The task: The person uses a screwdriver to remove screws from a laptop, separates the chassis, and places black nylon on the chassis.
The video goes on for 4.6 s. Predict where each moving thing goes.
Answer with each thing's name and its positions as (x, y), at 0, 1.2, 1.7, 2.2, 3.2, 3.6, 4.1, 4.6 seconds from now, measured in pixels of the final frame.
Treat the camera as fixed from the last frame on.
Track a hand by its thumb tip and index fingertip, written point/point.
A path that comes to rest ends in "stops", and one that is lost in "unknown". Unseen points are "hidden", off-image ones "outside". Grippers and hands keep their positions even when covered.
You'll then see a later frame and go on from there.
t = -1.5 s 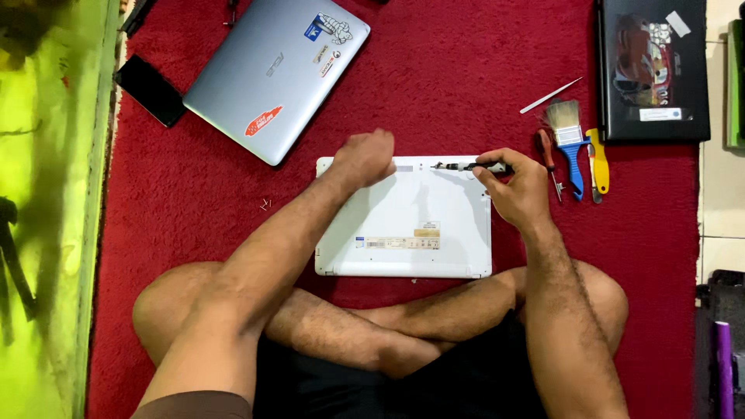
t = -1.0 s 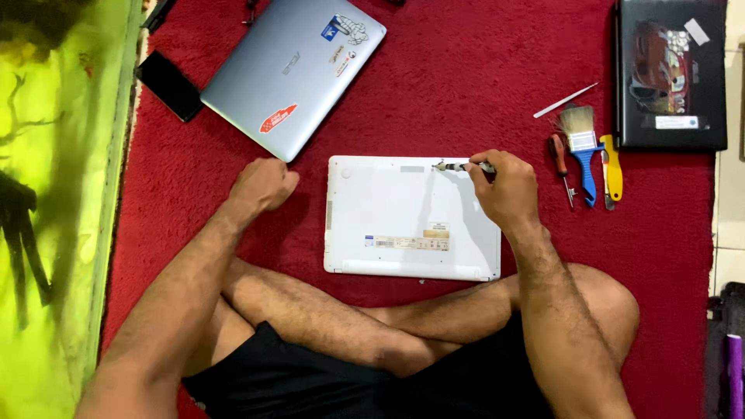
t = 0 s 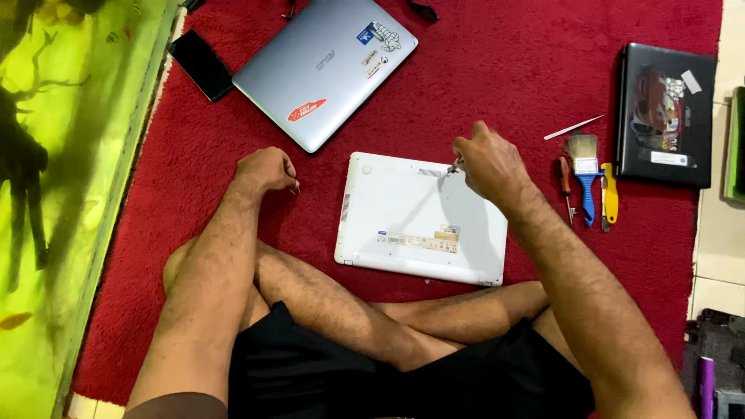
black and silver screwdriver: (460, 164) hidden (450, 159) (452, 161) (455, 166) (454, 170) (507, 159) (544, 188)
left hand: (294, 184)/(295, 181) (454, 170)/(456, 156) (457, 166)/(458, 160) (453, 171)/(451, 165) (448, 183)/(449, 170) (448, 181)/(450, 172) (448, 174)/(445, 169) (445, 164)/(439, 164)
right hand: (465, 167)/(460, 154) (457, 149)/(464, 149) (459, 167)/(460, 140) (461, 168)/(453, 143) (468, 170)/(459, 150) (467, 160)/(465, 150) (509, 164)/(507, 155) (550, 187)/(551, 179)

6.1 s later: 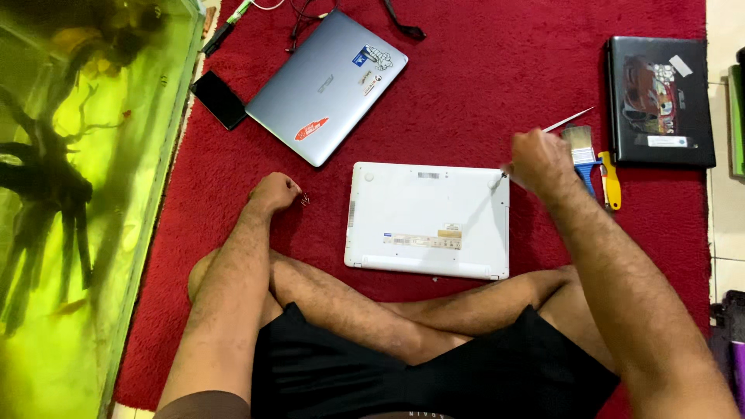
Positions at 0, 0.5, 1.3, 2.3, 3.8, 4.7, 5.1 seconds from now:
black and silver screwdriver: (508, 169) (512, 168) hidden (516, 165) (535, 200) hidden hidden
left hand: (300, 190)/(301, 193) (426, 166)/(431, 161) (504, 174)/(506, 161) (496, 185)/(497, 173) (496, 176)/(494, 174) (495, 184)/(492, 179) (502, 180)/(498, 171)
right hand: (511, 165)/(518, 160) (517, 165)/(517, 161) (512, 166)/(518, 150) (520, 163)/(522, 147) (541, 202)/(537, 196) (519, 196)/(508, 191) (514, 194)/(505, 185)

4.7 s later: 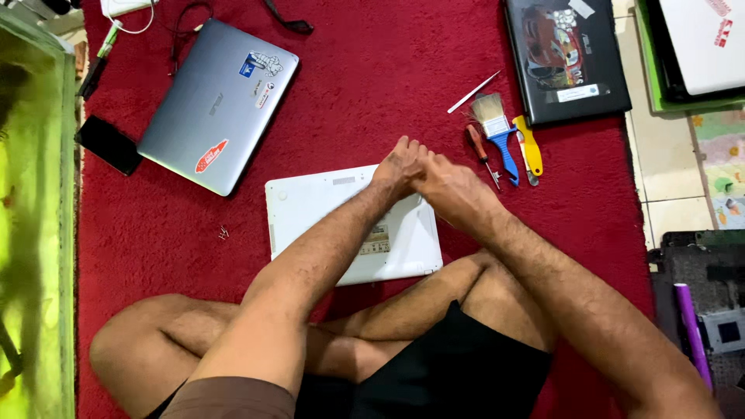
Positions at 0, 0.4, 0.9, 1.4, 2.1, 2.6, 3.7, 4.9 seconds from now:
black and silver screwdriver: hidden hidden (431, 186) (431, 188) (427, 183) (429, 186) (477, 176) (317, 181)
left hand: (423, 170)/(419, 166) (427, 166)/(421, 157) (226, 204)/(226, 198) (220, 230)/(220, 227) (320, 194)/(325, 185) (423, 200)/(423, 189) (423, 187)/(421, 187) (228, 224)/(228, 227)
right hand: (433, 186)/(421, 183) (427, 186)/(416, 178) (436, 183)/(436, 174) (432, 180)/(441, 180) (425, 183)/(427, 174) (432, 183)/(436, 174) (484, 179)/(480, 168) (318, 181)/(316, 171)

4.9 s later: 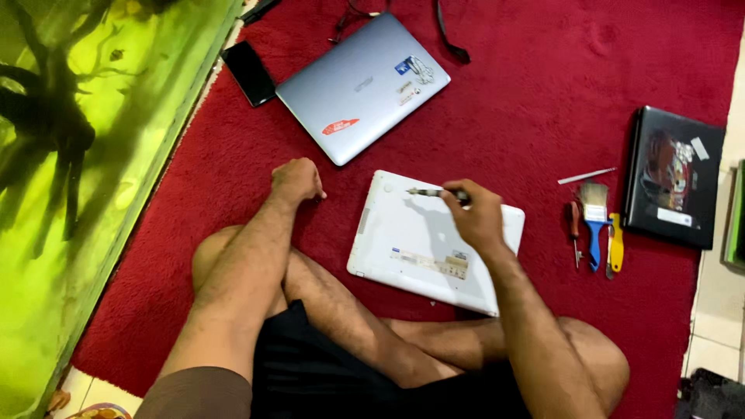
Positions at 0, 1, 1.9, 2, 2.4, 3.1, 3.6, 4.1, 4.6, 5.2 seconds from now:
white laptop: (434, 242) (434, 242) (434, 242) (434, 242) (434, 242) (434, 242) (434, 242) (434, 242) (433, 241) (471, 209)
black and silver screwdriver: (441, 193) hidden (363, 164) (366, 162) (365, 160) (368, 156) (508, 196) (546, 254) (555, 264) (555, 264)
left hand: (323, 189)/(322, 192) (368, 171)/(369, 166) (371, 187)/(375, 172) (372, 185)/(375, 172) (369, 181)/(375, 172) (369, 175)/(375, 172) (338, 161)/(336, 166) (321, 192)/(309, 191) (387, 200)/(362, 198) (393, 179)/(383, 144)
right hand: (443, 193)/(445, 184) (364, 177)/(369, 147) (383, 164)/(381, 150) (385, 168)/(382, 151) (384, 162)/(378, 155) (383, 162)/(382, 156) (520, 211)/(529, 198) (545, 263)/(570, 248) (501, 242)/(508, 244) (530, 235)/(572, 228)

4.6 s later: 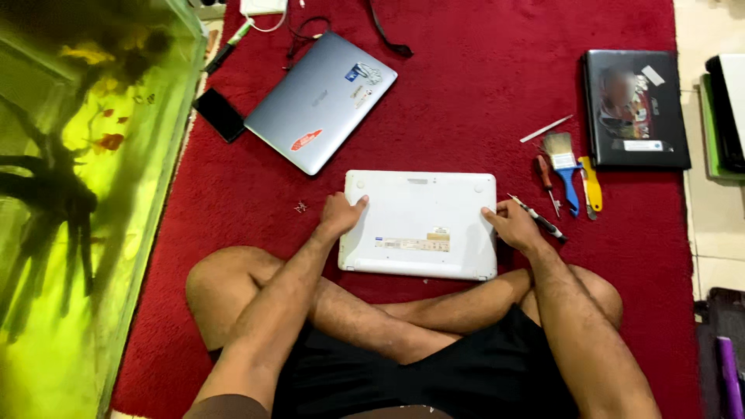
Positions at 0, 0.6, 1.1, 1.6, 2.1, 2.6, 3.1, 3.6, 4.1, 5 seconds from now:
white laptop: (419, 225) (425, 180) (419, 198) (415, 206) (420, 193) (424, 185) (424, 185) (427, 192) (425, 199) (425, 204)
white keyboard top cover: hidden hidden hidden (413, 239) (416, 223) (421, 216) (419, 218) (428, 230) (435, 236) (434, 238)
left hand: (364, 197)/(345, 201) (341, 169)/(329, 143) (346, 185)/(318, 173) (354, 273)/(348, 237) (360, 253)/(342, 215) (358, 253)/(341, 215) (344, 163)/(350, 164) (346, 173)/(348, 188) (352, 187)/(349, 208) (356, 211)/(347, 213)
right hand: (485, 209)/(495, 210) (493, 191)/(531, 174) (510, 191)/(498, 178) (510, 103)/(503, 111) (506, 143)/(503, 162) (487, 135)/(506, 112) (412, 166)/(421, 167) (407, 174)/(419, 175) (365, 194)/(375, 193) (488, 200)/(501, 182)

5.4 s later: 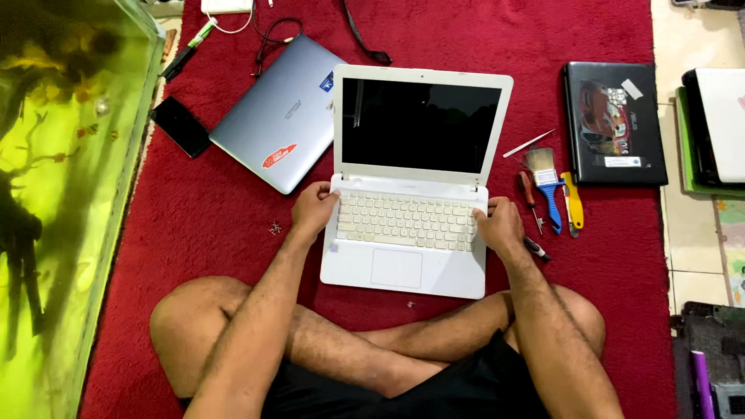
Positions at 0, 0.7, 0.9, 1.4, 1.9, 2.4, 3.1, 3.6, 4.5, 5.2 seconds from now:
white keyboard top cover: (405, 236) (406, 238) (408, 242) (408, 230) (411, 220) (409, 221) (409, 224) (408, 228) (287, 125) (215, 157)
left hand: (340, 192)/(333, 188) (339, 233)/(332, 222) (337, 249)/(331, 227) (307, 228)/(326, 220) (321, 231)/(314, 207) (335, 263)/(329, 255) (331, 257)/(328, 253) (328, 248)/(330, 244) (209, 159)/(201, 166) (163, 195)/(176, 188)
right hand: (475, 212)/(489, 205) (469, 243)/(481, 221) (480, 239)/(487, 222) (495, 228)/(494, 211) (493, 216)/(490, 207) (492, 222)/(495, 209) (491, 224)/(493, 210) (490, 225)/(493, 210) (500, 208)/(498, 200) (456, 230)/(487, 208)

